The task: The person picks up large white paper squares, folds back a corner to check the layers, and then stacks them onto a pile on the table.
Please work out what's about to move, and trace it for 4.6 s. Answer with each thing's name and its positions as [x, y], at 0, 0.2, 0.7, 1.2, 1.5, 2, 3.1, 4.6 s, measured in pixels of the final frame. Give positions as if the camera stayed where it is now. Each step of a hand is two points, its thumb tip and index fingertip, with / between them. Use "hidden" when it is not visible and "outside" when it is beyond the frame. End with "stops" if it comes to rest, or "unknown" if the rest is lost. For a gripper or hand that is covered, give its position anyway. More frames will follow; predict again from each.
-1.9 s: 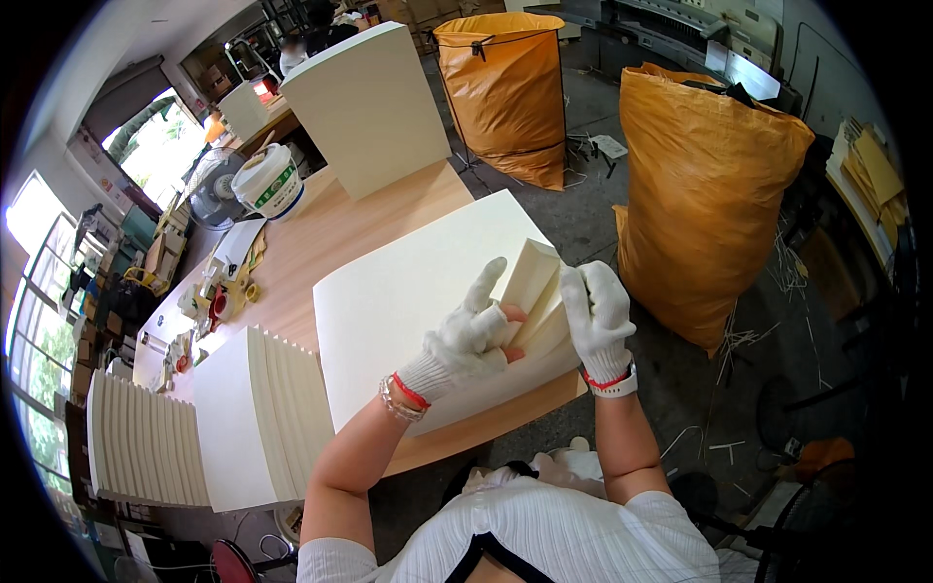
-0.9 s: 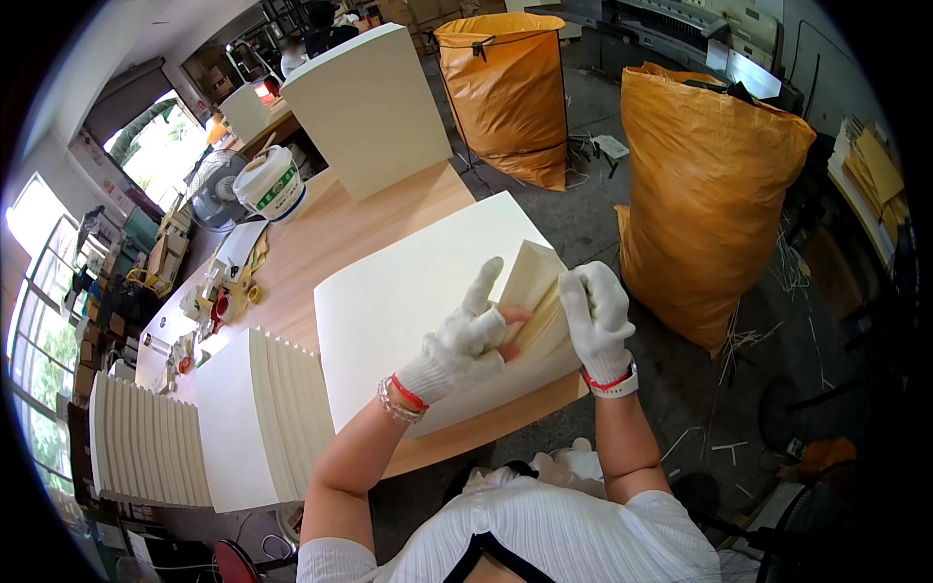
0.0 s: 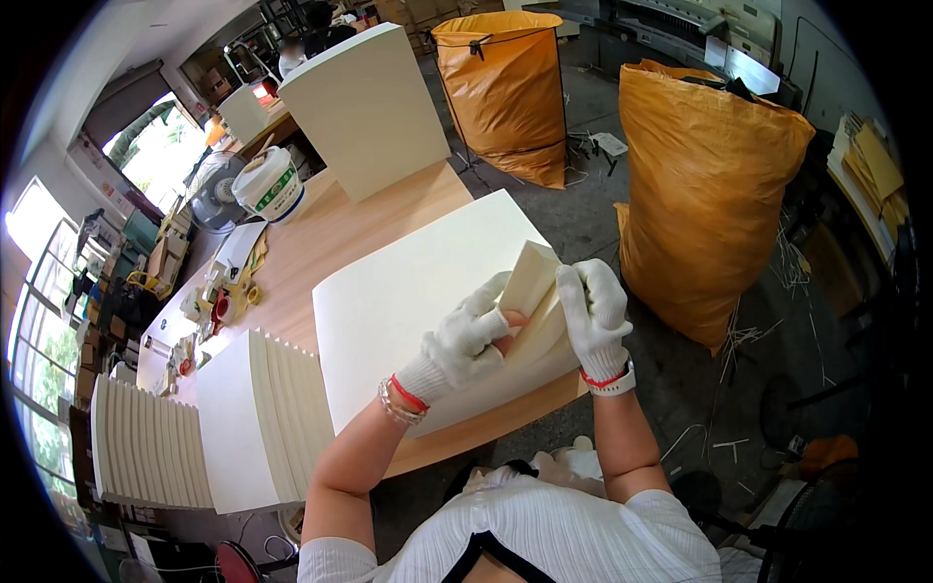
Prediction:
batch of large white paper sheets: [430, 303] [431, 303] [431, 303] [432, 303] [432, 303] [431, 302] [263, 262] [248, 425]
left hand: [498, 342]/[520, 323] [511, 357]/[515, 326] [504, 350]/[519, 324] [510, 357]/[516, 330] [504, 349]/[520, 324] [513, 355]/[512, 329] [266, 326]/[198, 296] [244, 499]/[232, 485]
right hand: [562, 272]/[572, 287] [563, 271]/[572, 287] [563, 269]/[572, 285] [562, 270]/[572, 285] [561, 273]/[569, 286] [563, 272]/[572, 285] [522, 329]/[514, 311] [288, 456]/[287, 417]

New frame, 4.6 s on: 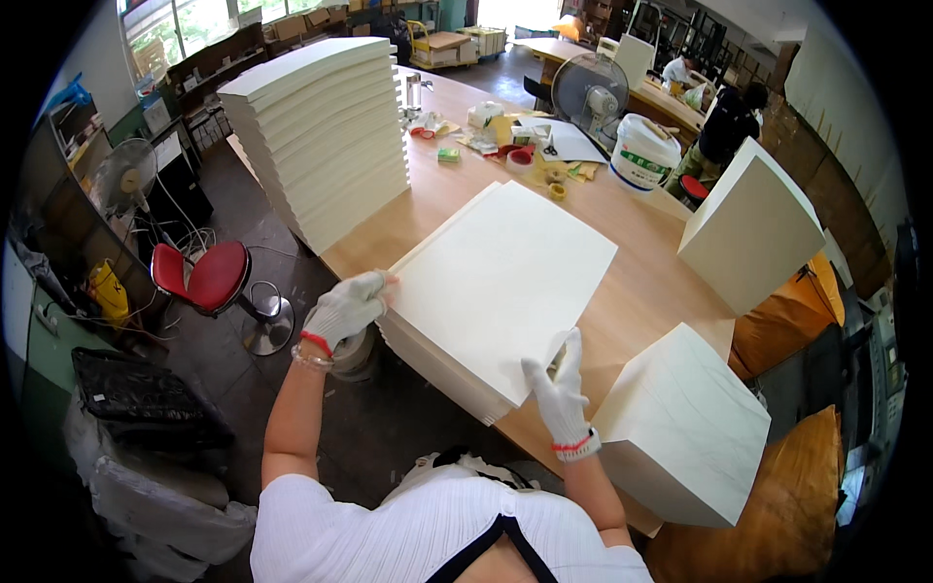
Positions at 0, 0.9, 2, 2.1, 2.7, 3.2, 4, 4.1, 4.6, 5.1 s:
left hand: [388, 306]/[393, 281] [374, 322]/[379, 281] [689, 460]/[705, 454] [694, 467]/[705, 462] [699, 490]/[709, 474] [692, 486]/[711, 478] [704, 480]/[729, 484] [703, 481]/[726, 485] [702, 491]/[724, 483] [698, 493]/[720, 482]
right hand: [523, 362]/[553, 335] [499, 420]/[528, 375] [743, 496]/[738, 508] [744, 490]/[741, 503] [747, 489]/[760, 481] [754, 489]/[754, 488] stops

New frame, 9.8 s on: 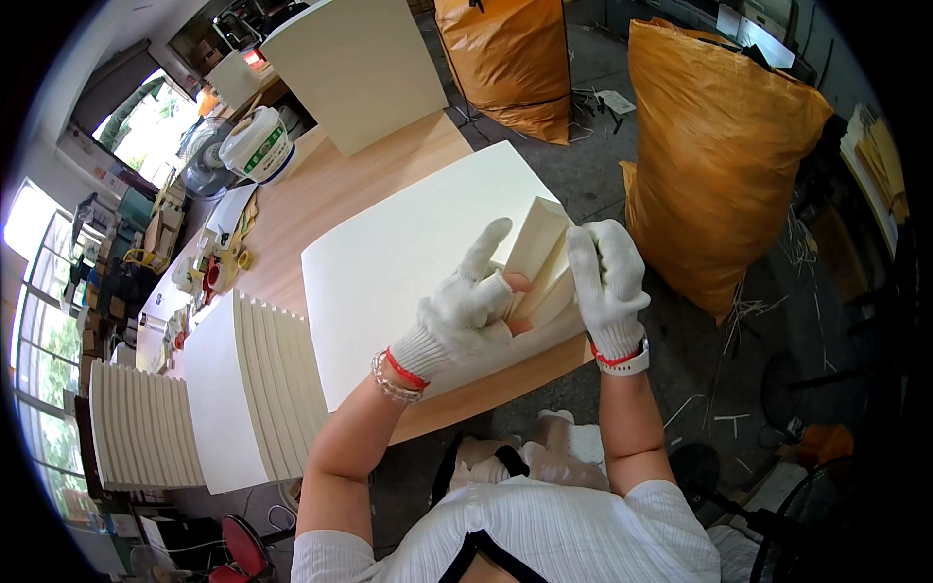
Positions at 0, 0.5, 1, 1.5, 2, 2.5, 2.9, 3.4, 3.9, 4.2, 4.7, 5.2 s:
right hand: [572, 234]/[584, 251] [573, 234]/[584, 250] [571, 235]/[582, 248] [572, 237]/[582, 248] [575, 235]/[583, 248] [574, 235]/[583, 248] [575, 241]/[582, 252] [574, 238]/[581, 248] [573, 240]/[581, 248] [575, 240]/[582, 249] [584, 252]/[588, 253] [581, 257]/[587, 257]

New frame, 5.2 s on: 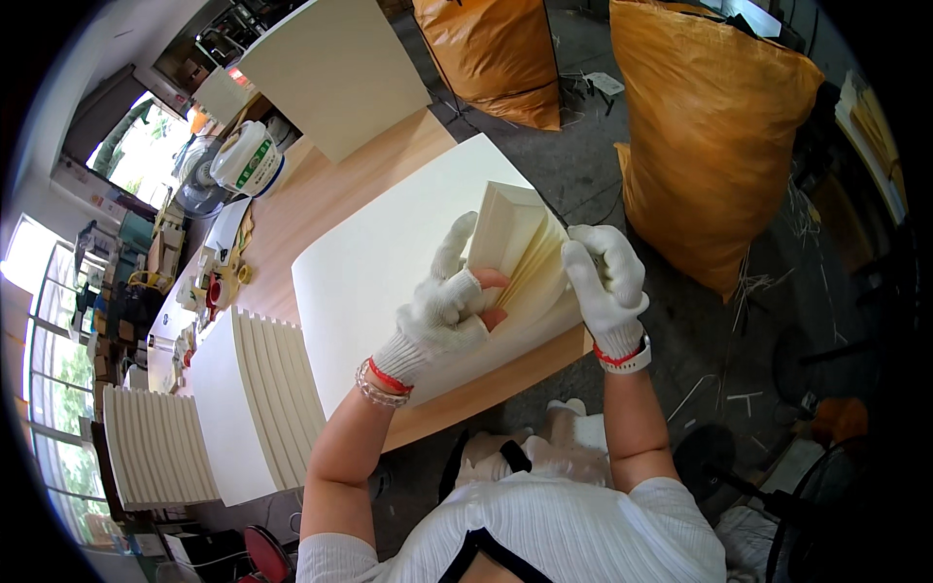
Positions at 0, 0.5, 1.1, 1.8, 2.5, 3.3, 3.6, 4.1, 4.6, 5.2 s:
batch of large white paper sheets: [424, 271] [425, 270] [412, 275] [208, 338] [153, 241] [232, 410] [234, 419] [237, 425] [235, 427] [234, 420]
left hand: [492, 318]/[500, 290] [493, 319]/[503, 287] [502, 313]/[509, 273] [182, 379]/[157, 374] [162, 384]/[120, 382] [241, 476]/[231, 461] [243, 490]/[229, 470] [254, 494]/[239, 482] [249, 496]/[238, 486] [262, 503]/[248, 493]
right hand: [565, 249]/[572, 248] [567, 245]/[571, 247] [529, 319]/[518, 295] [379, 403]/[353, 373] [302, 386]/[287, 353] [292, 467]/[270, 432] [302, 474]/[276, 444] [307, 470]/[279, 445] [308, 476]/[280, 450] [311, 487]/[286, 465]

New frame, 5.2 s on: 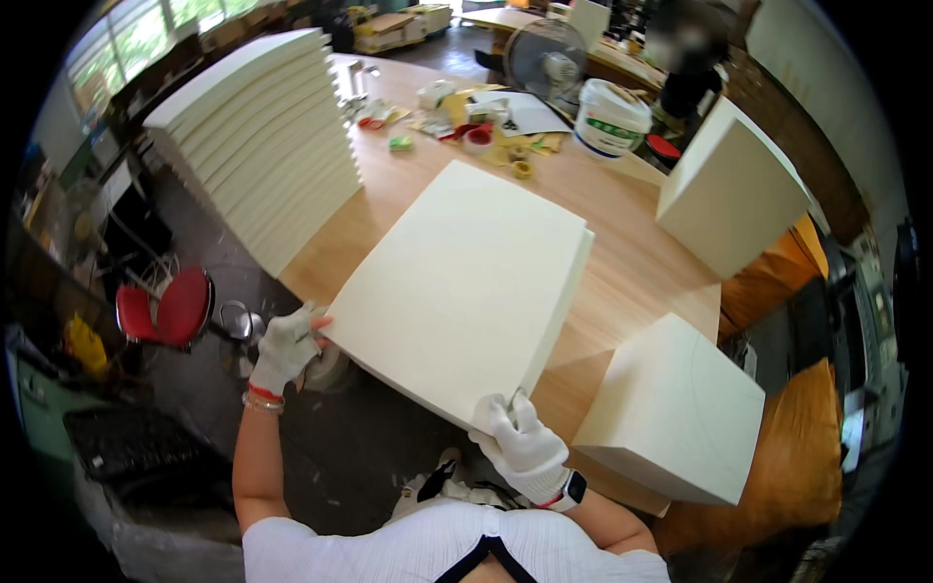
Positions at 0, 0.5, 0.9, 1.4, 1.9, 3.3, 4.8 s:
batch of large white paper sheets: [464, 287] [472, 310] stops
round reddish-brown stool with chrome base: hidden hidden outside outside outside [608, 515] hidden
left hand: [323, 341]/[322, 316] [345, 444]/[333, 435] outside/[461, 581] outside [493, 558]/[489, 547] [444, 443]/[457, 430] [705, 460]/[706, 460]
right hand: [475, 435]/[489, 400] [644, 467]/[654, 444] [729, 455]/[725, 437] [734, 454]/[733, 438] [728, 466]/[724, 449] [697, 502]/[694, 487] [756, 460]/[759, 460]

